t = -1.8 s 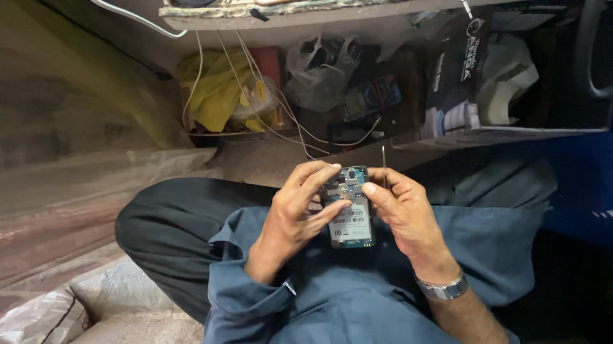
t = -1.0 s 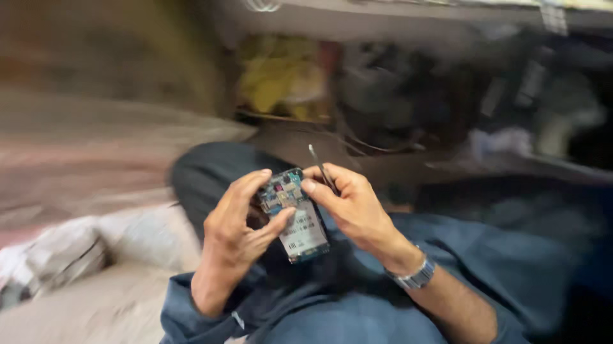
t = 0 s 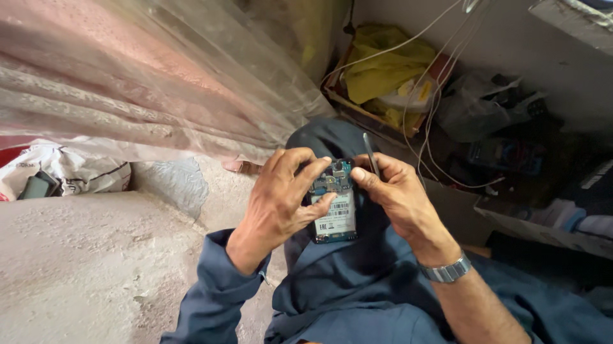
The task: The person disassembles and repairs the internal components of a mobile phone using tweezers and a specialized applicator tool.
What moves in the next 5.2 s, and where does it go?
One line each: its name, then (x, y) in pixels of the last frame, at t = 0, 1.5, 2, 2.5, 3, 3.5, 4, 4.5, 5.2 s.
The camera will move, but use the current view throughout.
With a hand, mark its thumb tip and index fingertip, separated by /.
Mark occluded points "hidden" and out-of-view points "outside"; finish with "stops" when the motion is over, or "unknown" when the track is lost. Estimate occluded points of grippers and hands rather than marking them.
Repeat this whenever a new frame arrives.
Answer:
opened mobile phone with exposed circuit board: (332, 201) (337, 204) (335, 204) (334, 203) (333, 206) (333, 207) (334, 209) (336, 211) (340, 213)
metal tweezers: (372, 158) (369, 164) (361, 168) (355, 175) (366, 160) (360, 162) (359, 162) (355, 165) (367, 170)
left hand: (331, 196)/(326, 158) (324, 198)/(308, 165) (323, 198)/(304, 171) (320, 199)/(302, 171) (325, 201)/(311, 162) (325, 202)/(312, 166) (327, 205)/(313, 170) (327, 207)/(313, 172) (335, 215)/(323, 179)
right hand: (356, 173)/(350, 165) (354, 178)/(349, 160) (349, 193)/(347, 161) (347, 195)/(344, 161) (345, 195)/(348, 158) (344, 183)/(343, 172) (344, 182)/(345, 179) (344, 181)/(337, 175) (350, 188)/(348, 185)

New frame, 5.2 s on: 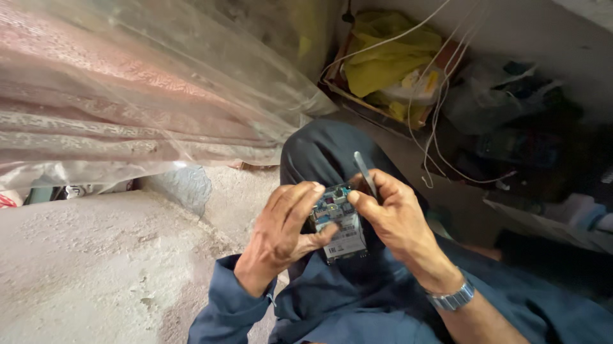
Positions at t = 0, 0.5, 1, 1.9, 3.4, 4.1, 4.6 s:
metal tweezers: (366, 175) (364, 180) (361, 181) (378, 177) (376, 189) (384, 184) (379, 184)
left hand: (334, 224)/(319, 189) (333, 223)/(317, 191) (336, 224)/(321, 191) (337, 239)/(326, 200) (331, 228)/(322, 192) (332, 220)/(310, 175) (336, 216)/(306, 171)
right hand: (349, 194)/(347, 190) (346, 202)/(338, 191) (346, 198)/(340, 192) (358, 196)/(354, 191) (349, 212)/(346, 192) (358, 208)/(355, 194) (359, 207)/(354, 193)

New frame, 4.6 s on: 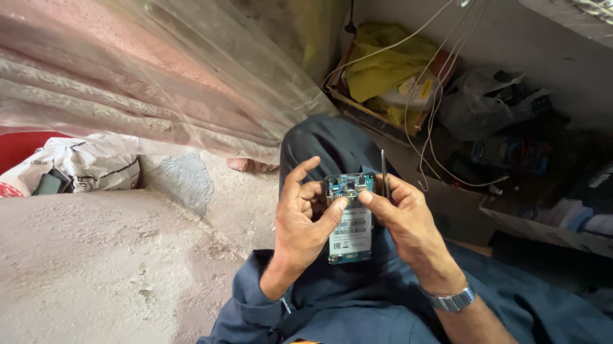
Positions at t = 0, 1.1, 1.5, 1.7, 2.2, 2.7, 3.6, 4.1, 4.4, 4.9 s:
opened mobile phone with exposed circuit board: (351, 218) (353, 211) (353, 212) (356, 210) (357, 207) (362, 205) (372, 204) (380, 211) (444, 209) (466, 216)
metal tweezers: (384, 175) (390, 169) (389, 170) (391, 170) (384, 181) (389, 182) (398, 190) (435, 176) (510, 182) (534, 196)
left hand: (343, 202)/(315, 159) (338, 190)/(342, 177) (346, 194)/(343, 177) (350, 195)/(344, 175) (363, 212)/(355, 172) (363, 214)/(358, 168) (361, 220)/(370, 171) (389, 188)/(379, 147) (453, 185)/(443, 143) (475, 188)/(479, 168)
right hand: (365, 195)/(359, 183) (367, 190)/(364, 180) (368, 189)/(364, 181) (369, 190)/(365, 183) (373, 202)/(367, 190) (374, 202)/(367, 192) (378, 211)/(372, 204) (412, 197)/(409, 181) (472, 190)/(465, 187) (498, 198)/(489, 196)

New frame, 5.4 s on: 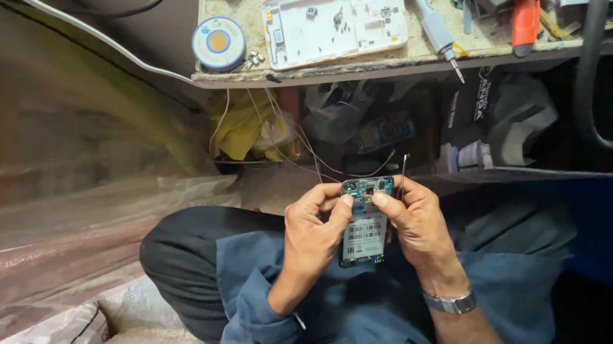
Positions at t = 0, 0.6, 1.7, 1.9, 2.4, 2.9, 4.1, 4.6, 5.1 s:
opened mobile phone with exposed circuit board: (365, 222) (364, 215) (369, 222) (365, 223) (356, 218) (358, 207) (291, 212) (298, 211) (299, 205)
metal tweezers: (402, 177) (396, 182) (397, 171) (394, 174) (384, 180) (388, 188) (501, 3) stops
silver precision screwdriver: (437, 31) (437, 31) (437, 31) (437, 31) (437, 31) (437, 31) (437, 31) (422, 26) (404, 8)
left hand: (350, 198)/(351, 187) (347, 204)/(349, 195) (351, 209)/(354, 193) (357, 198)/(357, 196) (351, 203)/(352, 195) (356, 219)/(350, 206) (278, 186)/(282, 176) (285, 186)/(289, 177) (285, 181)/(288, 172)
right hand: (379, 195)/(374, 193) (371, 202)/(367, 192) (370, 190)/(364, 185) (368, 192)/(363, 186) (365, 199)/(360, 191) (369, 207)/(364, 197) (433, 35)/(442, 32) (421, 41)/(448, 36) (402, 30)/outside

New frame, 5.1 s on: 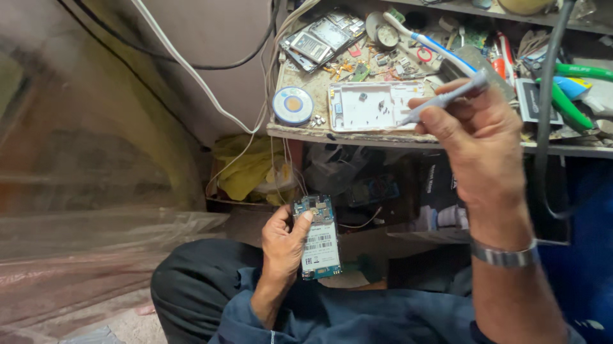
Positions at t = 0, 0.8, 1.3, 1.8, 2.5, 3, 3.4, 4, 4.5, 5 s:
opened mobile phone with exposed circuit board: (318, 237) (323, 238) (330, 231) (339, 233) stops
silver precision screwdriver: (442, 99) (416, 121) (404, 194) (402, 206) (389, 215) (388, 214) (388, 215) (391, 217) (394, 217) (378, 206)
left hand: (310, 213)/(312, 207) (318, 217)/(320, 210) (327, 210)/(327, 197) (336, 213)/(342, 206) (346, 214)/(346, 201) (346, 215)/(348, 204) (345, 214)/(348, 205) (346, 215)/(350, 205) (345, 215)/(342, 197) (344, 214)/(326, 179)
right hand: (426, 110)/(438, 93) (398, 123)/(425, 103) (400, 192)/(419, 185) (400, 205)/(413, 202) (388, 215)/(399, 209) (387, 214)/(397, 208) (387, 214)/(398, 210) (386, 216)/(401, 211) (388, 216)/(408, 212) (368, 208)/(390, 205)

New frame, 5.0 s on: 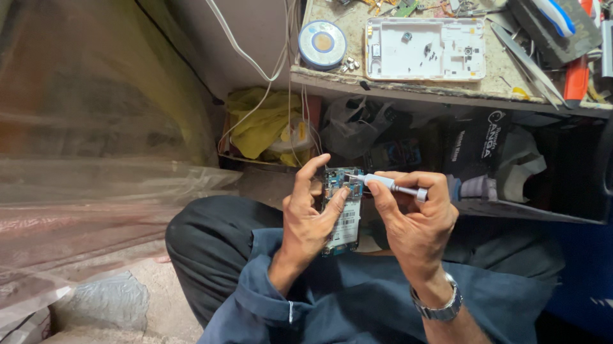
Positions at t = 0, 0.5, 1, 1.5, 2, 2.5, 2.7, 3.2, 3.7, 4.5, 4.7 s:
opened mobile phone with exposed circuit board: (343, 210) (340, 207) (334, 189) (336, 185) stops
silver precision screwdriver: (385, 183) (380, 184) (374, 187) (375, 189) (364, 190) (368, 190) (364, 187) (368, 189) (362, 190) (354, 186) (353, 187)
left hand: (347, 192)/(326, 153) (345, 191)/(325, 154) (339, 189)/(332, 158) (338, 188)/(333, 161) (335, 188)/(333, 163) (335, 190)/(335, 165) (335, 190)/(335, 165) (336, 188)/(337, 164) (335, 190)/(336, 164) (335, 189)/(333, 163) (334, 189)/(330, 162)
right hand: (374, 185)/(397, 181) (368, 185)/(389, 180) (363, 200)/(381, 169) (361, 193)/(369, 179) (359, 183)/(358, 178) (357, 193)/(362, 178) (357, 188)/(360, 179) (358, 190)/(358, 163) (360, 178)/(357, 171) (355, 182)/(355, 169) (352, 182)/(354, 169)

